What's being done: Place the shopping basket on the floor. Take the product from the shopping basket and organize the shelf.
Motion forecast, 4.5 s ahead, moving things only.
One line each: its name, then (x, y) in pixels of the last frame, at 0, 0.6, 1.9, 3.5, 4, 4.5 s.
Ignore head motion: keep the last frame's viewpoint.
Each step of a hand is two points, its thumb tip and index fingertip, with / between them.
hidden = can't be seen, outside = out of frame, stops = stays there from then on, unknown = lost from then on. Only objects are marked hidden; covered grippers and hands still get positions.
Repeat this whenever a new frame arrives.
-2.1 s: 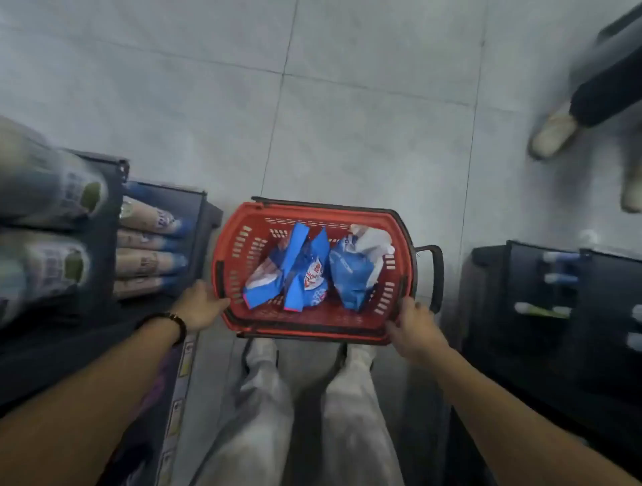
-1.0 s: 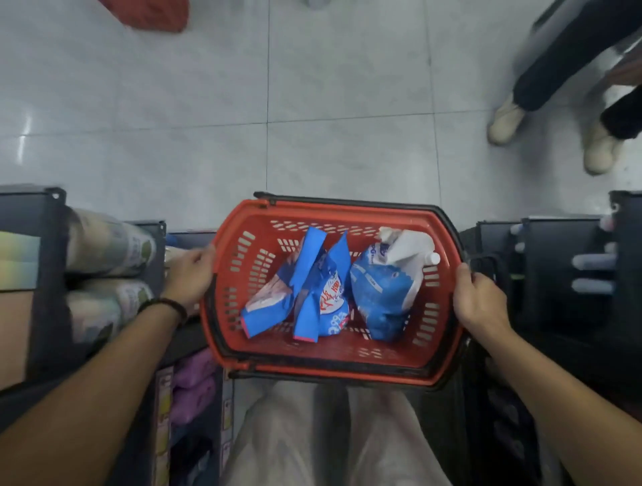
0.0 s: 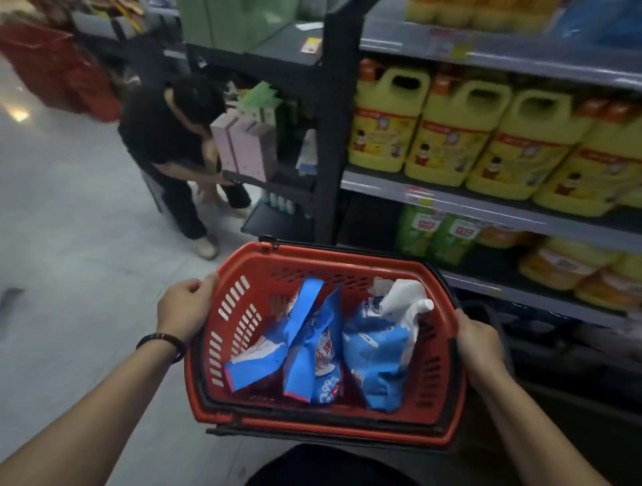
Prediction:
red shopping basket: (323, 343) (578, 425) outside outside outside outside
left hand: (214, 271)/(213, 304) (518, 296)/(481, 318) outside unknown
right hand: (459, 308)/(444, 337) outside outside outside outside outside

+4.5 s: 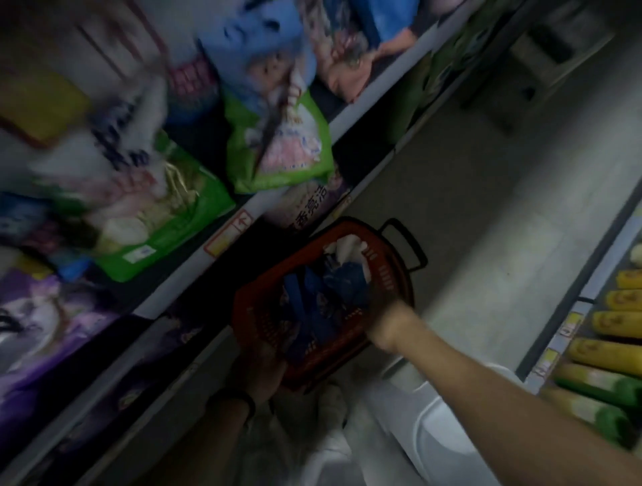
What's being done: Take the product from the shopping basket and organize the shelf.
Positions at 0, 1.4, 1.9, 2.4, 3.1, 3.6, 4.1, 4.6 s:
blue and green teddy bear detergent bag: (271, 105) (271, 105) (271, 105) (271, 105) (268, 120) (258, 118) (270, 131) (271, 190)
left hand: (284, 350)/(280, 370) (256, 365)/(247, 368) unknown
right hand: (360, 322)/(369, 315) (276, 374)/(312, 339) (340, 227)/(343, 223) (368, 251)/(354, 241) (354, 202)/(351, 188) (320, 142)/(320, 154) (331, 134)/(319, 138) (395, 216)/(383, 201)

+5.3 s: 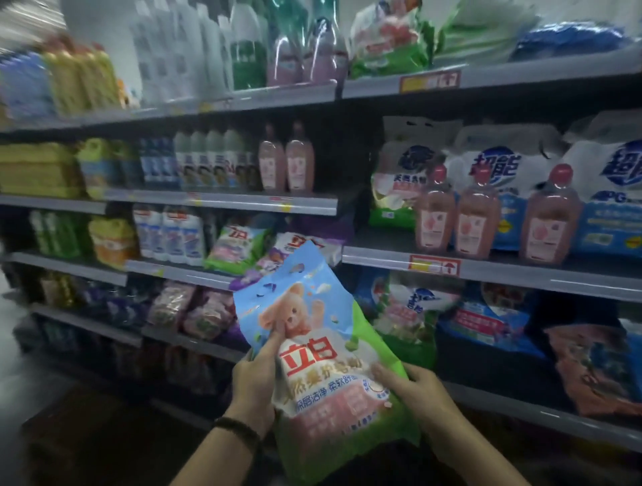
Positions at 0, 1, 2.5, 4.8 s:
blue and green teddy bear detergent bag: (319, 361) (246, 334) (242, 243) (296, 250)
left hand: (294, 326)/(294, 342) (226, 298)/(222, 305) (251, 248)/(236, 240) unknown
right hand: (369, 369)/(368, 377) (259, 358)/(264, 343) (289, 278)/(310, 290) unknown

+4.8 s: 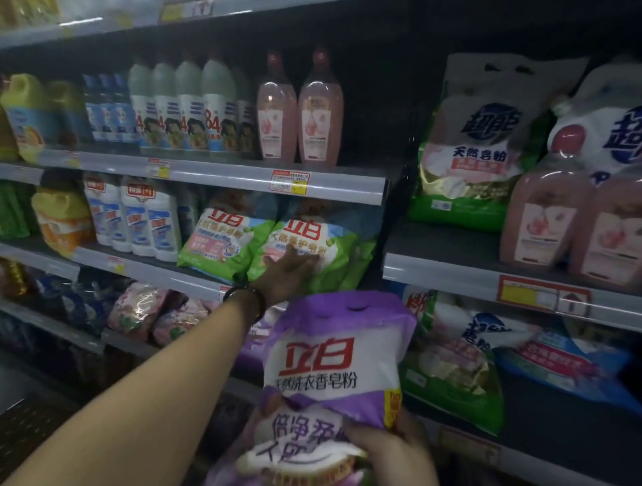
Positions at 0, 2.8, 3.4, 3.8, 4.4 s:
green and white soap powder bag: (459, 356) (459, 356) (458, 348) (443, 345) (441, 347)

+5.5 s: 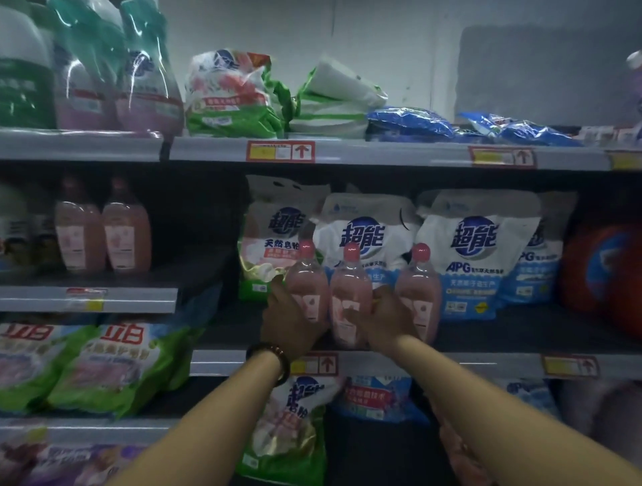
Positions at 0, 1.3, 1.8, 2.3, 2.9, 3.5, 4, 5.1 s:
pink liquid bottle: (350, 296) (113, 234) (67, 227) (82, 221) (76, 227) (70, 226) stops
pink liquid bottle: (307, 286) (307, 286) (307, 286) (307, 286) (305, 294) (314, 293) (252, 258) (113, 230)
left hand: (339, 322)/(289, 278) (117, 282)/(52, 228) (79, 271)/(23, 221) (99, 252)/(33, 208) (105, 258)/(40, 224) (87, 285)/(44, 250) (140, 320)/(131, 295) (126, 295)/(95, 261)
right hand: (340, 309)/(355, 303) (85, 249)/(111, 245) (58, 259)/(58, 245) (167, 250)/(176, 242) (290, 259)/(308, 241) (298, 312)/(319, 297) (224, 276)/(245, 256) (108, 256)/(129, 244)

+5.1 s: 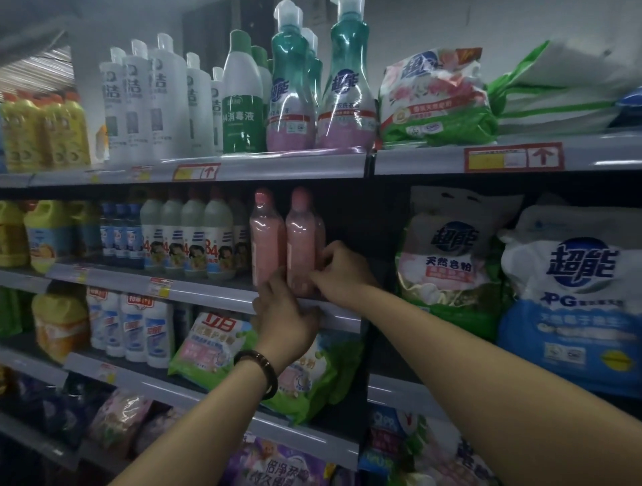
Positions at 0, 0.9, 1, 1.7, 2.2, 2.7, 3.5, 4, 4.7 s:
pink liquid bottle: hidden outside outside (633, 321) (447, 275) (374, 248) (336, 244) (332, 250) (332, 250)
left hand: (318, 308)/(292, 273) outside outside outside (491, 300)/(473, 282) (339, 334)/(334, 305) (346, 318)/(345, 290) (436, 340)/(422, 314) (569, 342)/(522, 325)
right hand: (305, 269)/(319, 258) outside outside outside (456, 359)/(474, 297) (353, 275)/(395, 255) (344, 282)/(375, 254) (564, 332)/(587, 316) (614, 380)/outside

